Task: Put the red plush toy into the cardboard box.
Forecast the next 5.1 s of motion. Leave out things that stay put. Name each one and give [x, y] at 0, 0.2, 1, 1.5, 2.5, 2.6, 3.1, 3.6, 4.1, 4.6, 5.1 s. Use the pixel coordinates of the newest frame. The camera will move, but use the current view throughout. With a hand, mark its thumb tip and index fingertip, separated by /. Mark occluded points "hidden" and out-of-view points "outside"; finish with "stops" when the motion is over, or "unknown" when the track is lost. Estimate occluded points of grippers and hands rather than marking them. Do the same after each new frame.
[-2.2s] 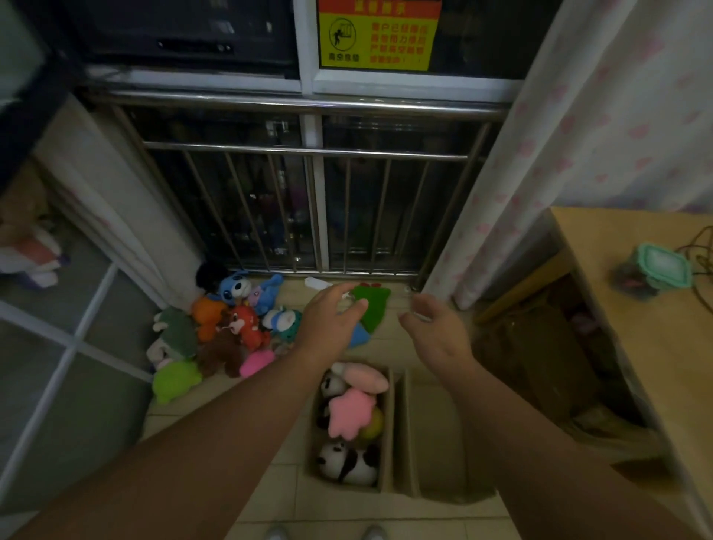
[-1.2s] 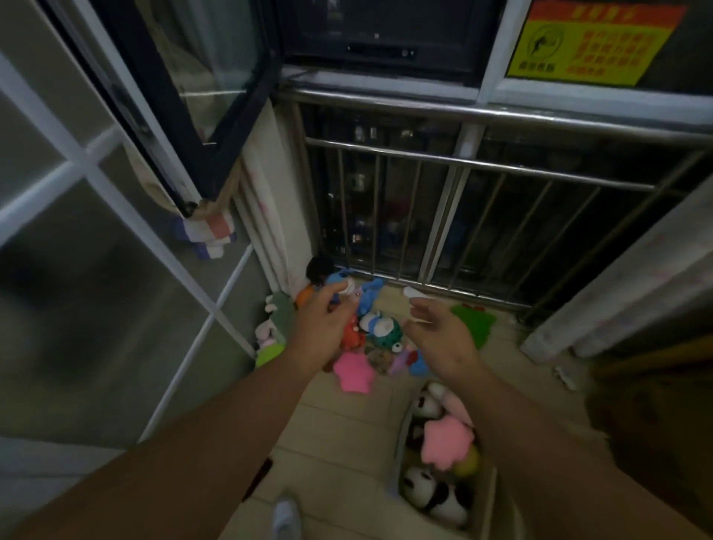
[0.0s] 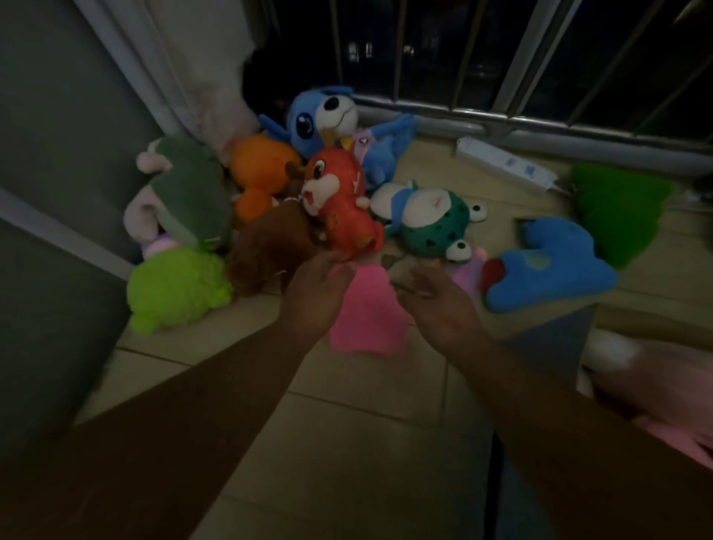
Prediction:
bright pink star plush: [369, 312] [366, 309] [374, 301] [411, 265] hidden hidden outside outside stops
left hand: [353, 264]/[352, 258] [352, 289]/[333, 270] [365, 291]/[346, 265] [423, 215]/[388, 158] unknown
right hand: [395, 294]/[405, 273] [381, 309]/[395, 286] [377, 298]/[401, 276] [466, 234]/[501, 188] unknown

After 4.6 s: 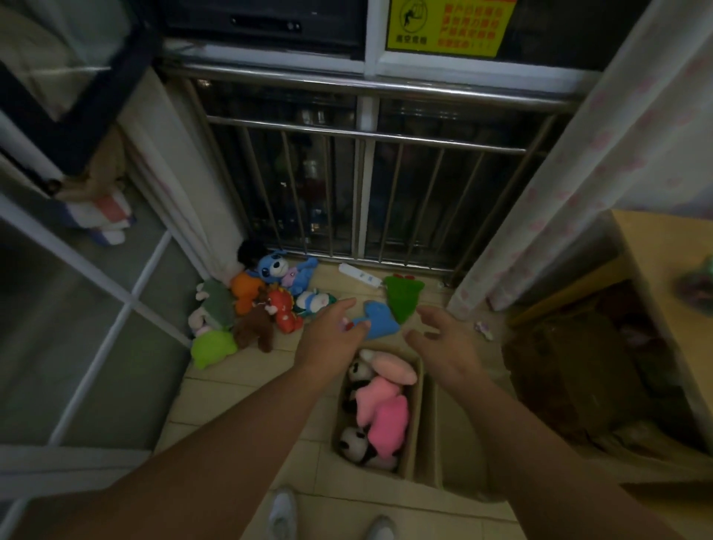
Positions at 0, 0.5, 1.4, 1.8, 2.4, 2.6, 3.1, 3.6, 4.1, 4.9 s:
red dragon plush: [282, 310] [282, 310] [282, 310] [282, 310] [284, 308] [287, 309] [291, 302] [297, 288] [320, 270] [336, 274]
left hand: [367, 318]/[355, 298] [272, 299]/[268, 280] [252, 260]/[250, 254] [269, 289]/[272, 283] [280, 295]/[274, 287] [285, 290]/[277, 284] [277, 284]/[273, 282] [272, 275]/[283, 276] [298, 238]/[298, 238] [277, 236]/[273, 228]
right hand: [404, 329]/[415, 307] [324, 306]/[335, 284] [277, 267]/[287, 258] [285, 294]/[292, 285] [277, 309]/[286, 299] [277, 311]/[288, 298] [278, 301]/[286, 292] [288, 287]/[300, 281] [308, 254]/[321, 248] [299, 263]/[326, 245]

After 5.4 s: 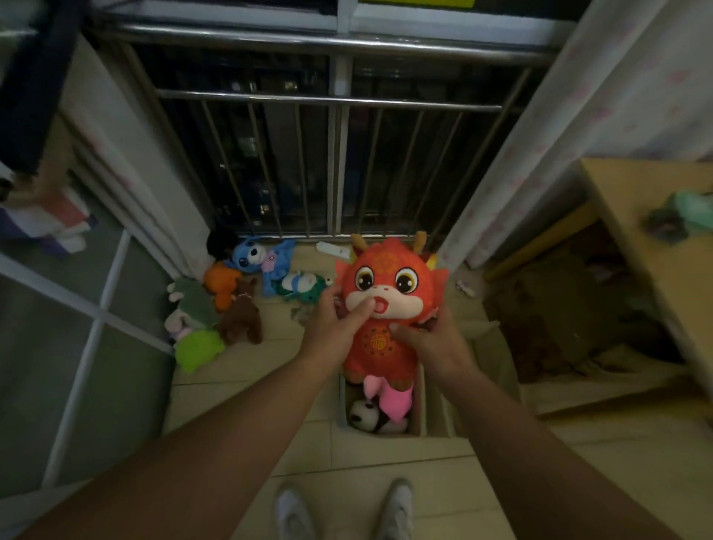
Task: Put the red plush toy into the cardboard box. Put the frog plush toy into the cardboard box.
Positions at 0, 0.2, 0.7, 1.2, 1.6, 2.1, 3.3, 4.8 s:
red dragon plush: [385, 312] [399, 336] [405, 351] [372, 391] stops
left hand: [373, 297]/[354, 285] [399, 316]/[385, 311] [432, 332]/[424, 320] [410, 308]/[400, 301] [393, 292]/[387, 293] [348, 238]/[333, 233] [262, 129]/[258, 135] [314, 264]/[309, 265]
right hand: [388, 327]/[410, 298] [417, 354]/[434, 323] [443, 363]/[453, 339] [450, 342]/[458, 329] [444, 319]/[449, 302] [391, 259]/[393, 241] [308, 164]/[319, 161] [310, 270]/[322, 281]

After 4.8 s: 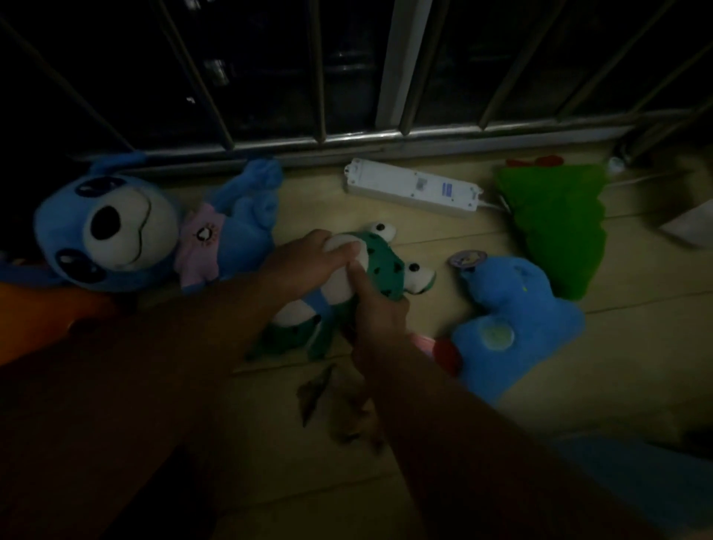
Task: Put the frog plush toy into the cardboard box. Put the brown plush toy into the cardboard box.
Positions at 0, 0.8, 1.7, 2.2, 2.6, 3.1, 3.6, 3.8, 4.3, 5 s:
green spotted frog plush: [338, 285] [388, 314] hidden hidden hidden outside stops
left hand: [360, 239]/[336, 237] [357, 230]/[395, 247] unknown
right hand: [351, 264]/[382, 286] [454, 250]/[539, 224] unknown

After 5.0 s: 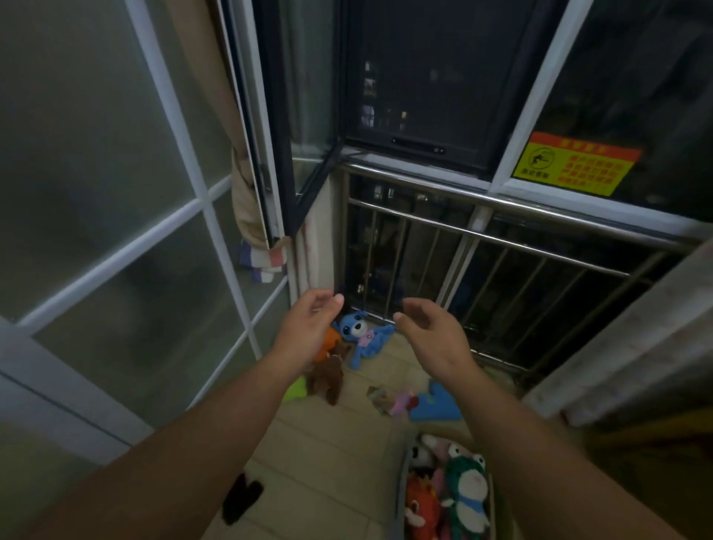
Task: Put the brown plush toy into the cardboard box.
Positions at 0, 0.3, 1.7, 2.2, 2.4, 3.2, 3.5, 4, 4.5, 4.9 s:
brown kangaroo plush: [326, 375] [326, 375] [326, 375] [330, 377] [330, 377] [349, 334] [372, 320] [414, 289] [442, 331] [492, 406]
left hand: [338, 295]/[337, 293] [316, 284]/[317, 284] [325, 350]/[327, 349] [329, 363]/[326, 357] [327, 370]/[322, 363] [345, 330]/[341, 326] [370, 309]/[364, 301] [418, 267]/[405, 256] [440, 313]/[426, 293] [503, 384]/[481, 360]
right hand: [396, 313]/[402, 298] [368, 303]/[375, 293] [338, 360]/[339, 355] [333, 371]/[338, 367] [331, 373]/[338, 372] [353, 342]/[361, 331] [378, 324]/[387, 311] [430, 290]/[440, 276] [452, 342]/[471, 323] [517, 416]/[530, 395]

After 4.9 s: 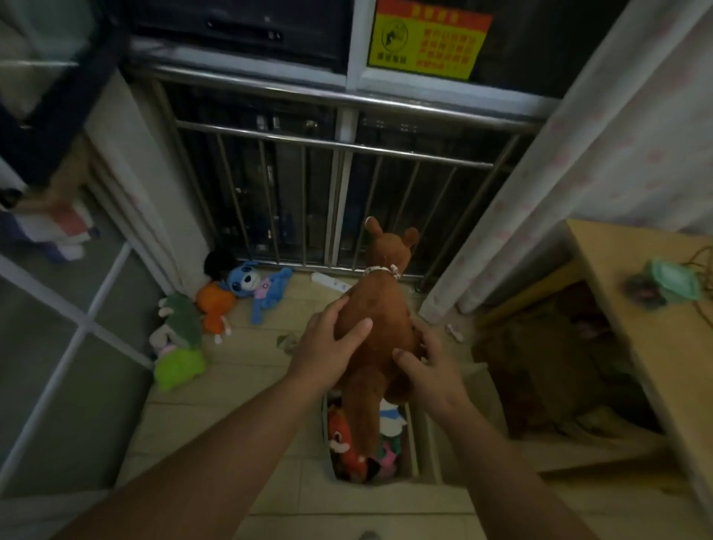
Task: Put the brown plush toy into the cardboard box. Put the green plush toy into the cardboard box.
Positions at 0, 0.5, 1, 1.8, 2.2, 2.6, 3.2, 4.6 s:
brown kangaroo plush: [377, 334] [421, 375] [506, 387] [476, 434] [476, 434] [476, 434] hidden hidden
left hand: [370, 317]/[350, 293] [433, 367]/[414, 351] [523, 383]/[501, 365] [501, 375]/[481, 356] [493, 334]/[473, 311] [417, 261]/[391, 235] [78, 243]/[57, 211] [169, 336]/[162, 329]
right hand: [392, 345]/[405, 317] [445, 389]/[452, 368] [539, 396]/[543, 378] [515, 386]/[517, 374] [505, 343]/[506, 322] [455, 265]/[452, 240] [142, 248]/[151, 215] [190, 328]/[189, 320]

